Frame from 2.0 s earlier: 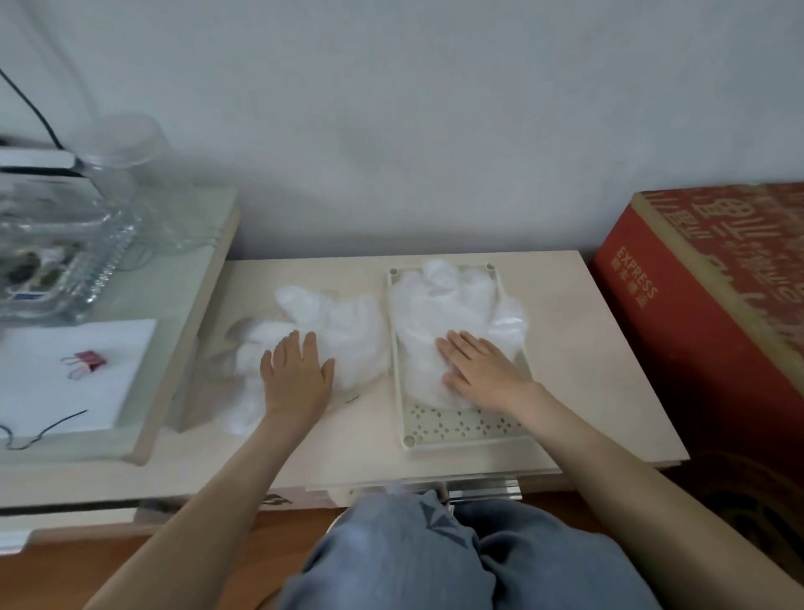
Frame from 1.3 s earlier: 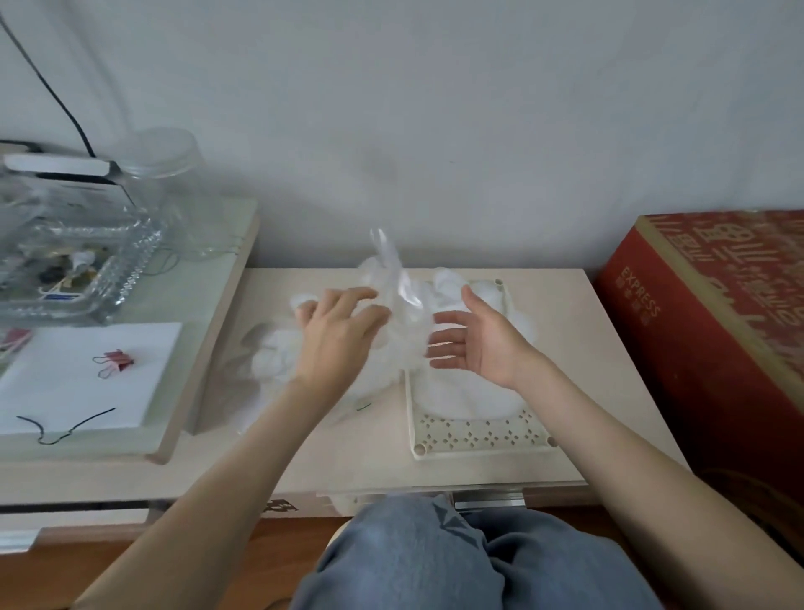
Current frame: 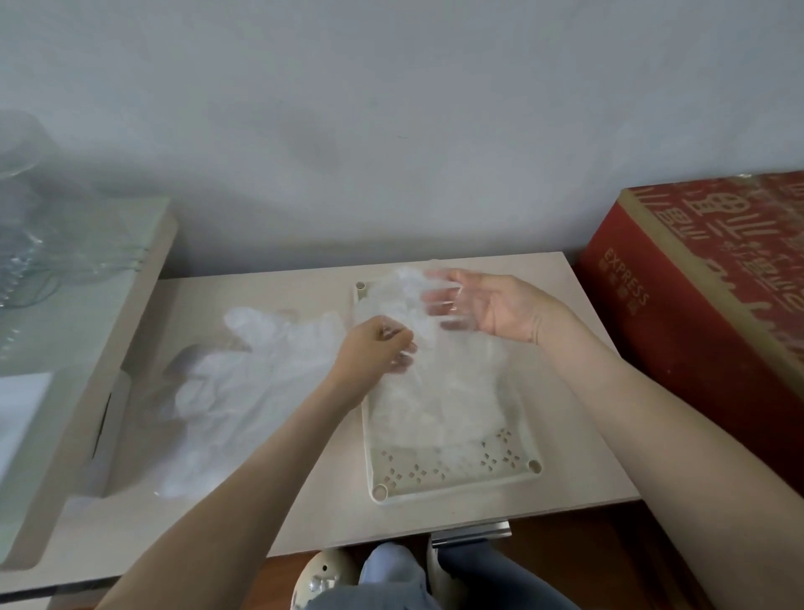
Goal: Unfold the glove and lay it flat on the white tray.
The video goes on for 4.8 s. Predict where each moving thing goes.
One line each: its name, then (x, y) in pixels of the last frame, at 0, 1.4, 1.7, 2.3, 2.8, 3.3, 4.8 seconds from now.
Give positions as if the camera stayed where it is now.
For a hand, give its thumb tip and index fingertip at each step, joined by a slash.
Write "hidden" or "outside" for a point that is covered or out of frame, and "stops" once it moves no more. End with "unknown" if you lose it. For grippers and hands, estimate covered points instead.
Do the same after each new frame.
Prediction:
left hand: (406, 333)/(407, 338) (443, 384)/(426, 334) (439, 380)/(422, 330) (436, 367)/(409, 325) (371, 322)/(354, 312) (364, 301)/(366, 309) (334, 320)/(317, 314)
right hand: (446, 276)/(428, 278) (474, 317)/(475, 311) (430, 355)/(426, 327) (461, 340)/(471, 299) (425, 332)/(418, 295) (397, 278)/(397, 262) (411, 297)/(412, 268)

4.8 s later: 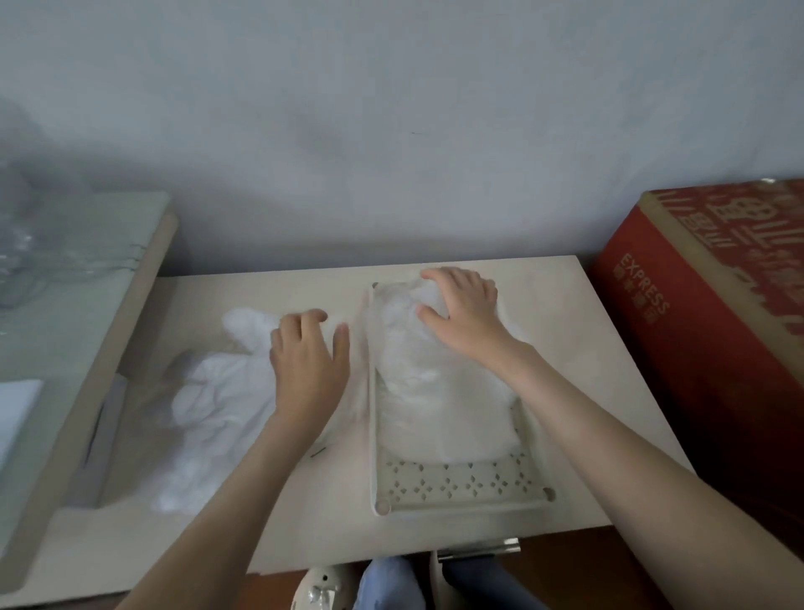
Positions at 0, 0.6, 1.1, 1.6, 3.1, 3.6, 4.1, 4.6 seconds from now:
clear plastic glove: hidden (253, 395) (403, 383) (448, 373) (451, 372) (445, 369) stops
left hand: (340, 326)/(322, 318) (251, 370)/(253, 375) (414, 430)/(422, 415) (386, 316)/(382, 328) (463, 388)/(445, 336) (452, 381)/(442, 331) (465, 383)/(441, 331) (431, 401)/(421, 356)
right hand: (421, 302)/(422, 271) (377, 381)/(382, 379) (433, 298)/(392, 328) (462, 336)/(446, 314) (468, 363)/(460, 321) (449, 380)/(445, 338) (473, 370)/(490, 329) (443, 393)/(442, 350)

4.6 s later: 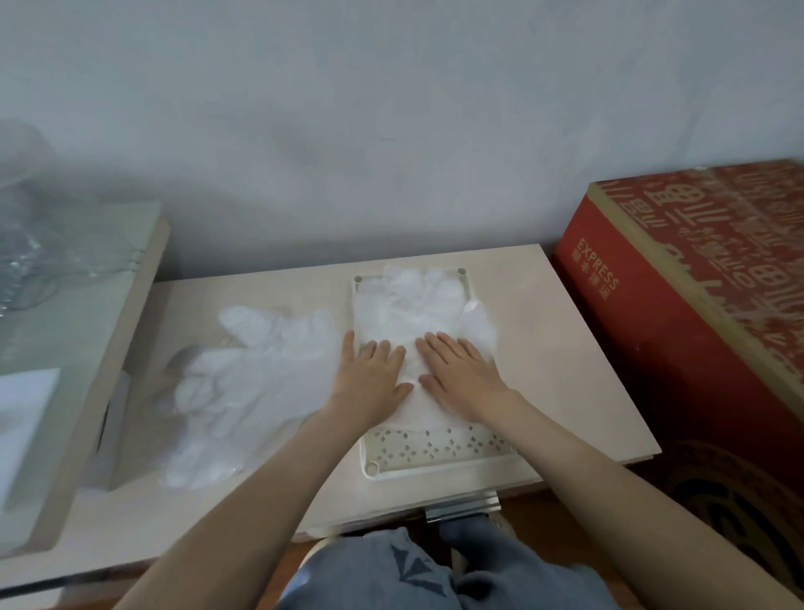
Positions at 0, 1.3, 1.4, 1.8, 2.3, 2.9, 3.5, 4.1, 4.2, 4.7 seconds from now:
clear plastic glove: hidden hidden hidden (268, 380) (252, 383) (383, 345) (428, 339) (430, 348) stops
left hand: (412, 377)/(402, 338) (291, 384)/(259, 379) (274, 393)/(259, 391) (289, 395)/(270, 389) (251, 364)/(266, 370) (347, 355)/(362, 358) (372, 290)/(386, 348) (411, 341)/(387, 299) (416, 345)/(374, 295) (373, 308)/(345, 261)
right hand: (422, 369)/(420, 332) (431, 365)/(416, 323) (417, 365)/(402, 324) (385, 366)/(377, 331) (353, 326)/(379, 351) (390, 273)/(382, 337) (446, 308)/(445, 313) (467, 324)/(454, 311) (460, 325)/(451, 309) (460, 336)/(447, 292)

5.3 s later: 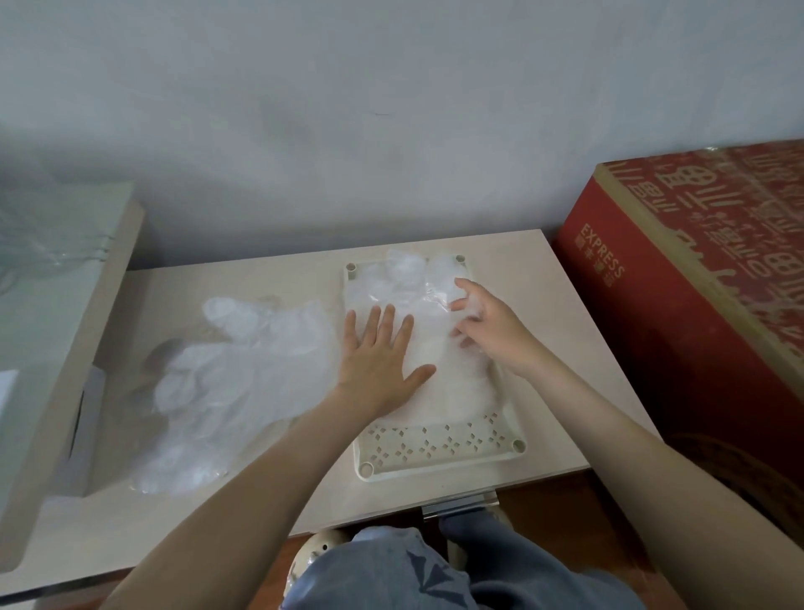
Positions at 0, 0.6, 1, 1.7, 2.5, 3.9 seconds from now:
left hand: (430, 360)/(408, 311) (425, 355)/(405, 314) (423, 341)/(398, 300) (419, 344)/(397, 293) (417, 345)/(394, 296) (366, 292)/(370, 260)
right hand: (465, 319)/(455, 275) (491, 298)/(489, 273) (491, 275)/(499, 239) (409, 285)/(410, 274) (400, 273)/(410, 232) (409, 248)/(417, 227)

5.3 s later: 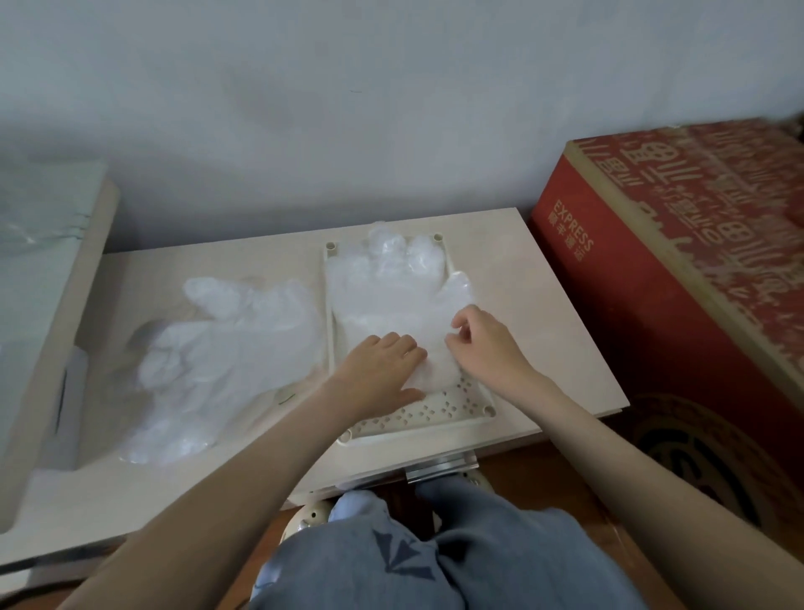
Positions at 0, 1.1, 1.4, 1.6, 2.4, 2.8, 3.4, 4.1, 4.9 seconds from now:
clear plastic glove: (400, 314) (395, 304) (397, 304) (393, 303) (401, 340) stops
left hand: (427, 387)/(424, 346) (390, 348)/(409, 336) (411, 339)/(411, 333) (436, 379)/(417, 332) (423, 398)/(413, 390) (406, 347)/(394, 306) (423, 373)/(422, 322) (403, 333)/(379, 287) (239, 365)/(238, 366)
right hand: (450, 335)/(454, 325) (456, 351)/(442, 298) (438, 346)/(422, 329) (451, 332)/(438, 338) (442, 407)/(435, 353) (462, 308)/(483, 277) (481, 317)/(463, 304) (408, 318)/(419, 282) (360, 329)/(349, 283)

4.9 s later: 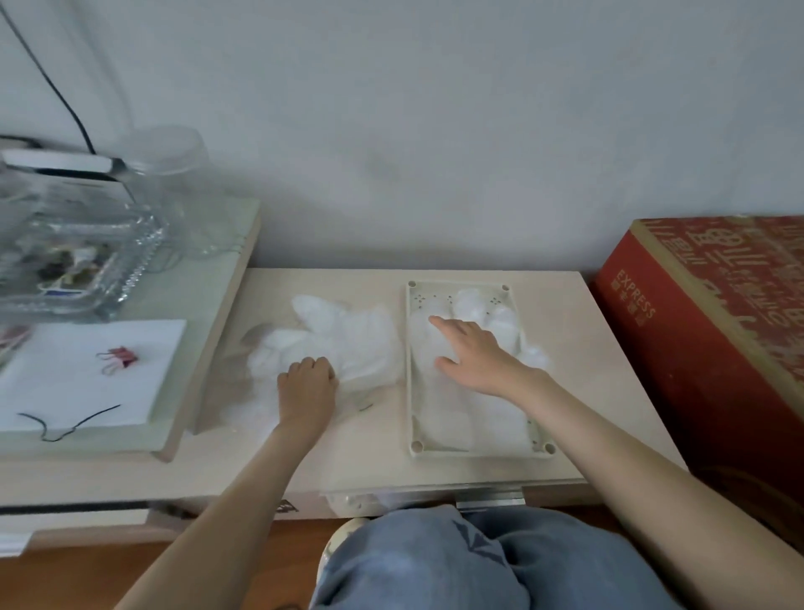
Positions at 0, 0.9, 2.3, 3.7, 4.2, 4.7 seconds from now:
clear plastic glove: (320, 365) (474, 386) (479, 373) (471, 368) stops
left hand: (327, 372)/(325, 373) (477, 348)/(493, 348) (443, 349)/(449, 342) (403, 318)/(377, 296) (475, 395)/(457, 342) (480, 388)/(459, 342)
right hand: (439, 354)/(432, 315) (472, 330)/(442, 351) (511, 342)/(510, 323) (475, 316)/(472, 321) (476, 331)/(493, 339) (523, 303)/(534, 310)

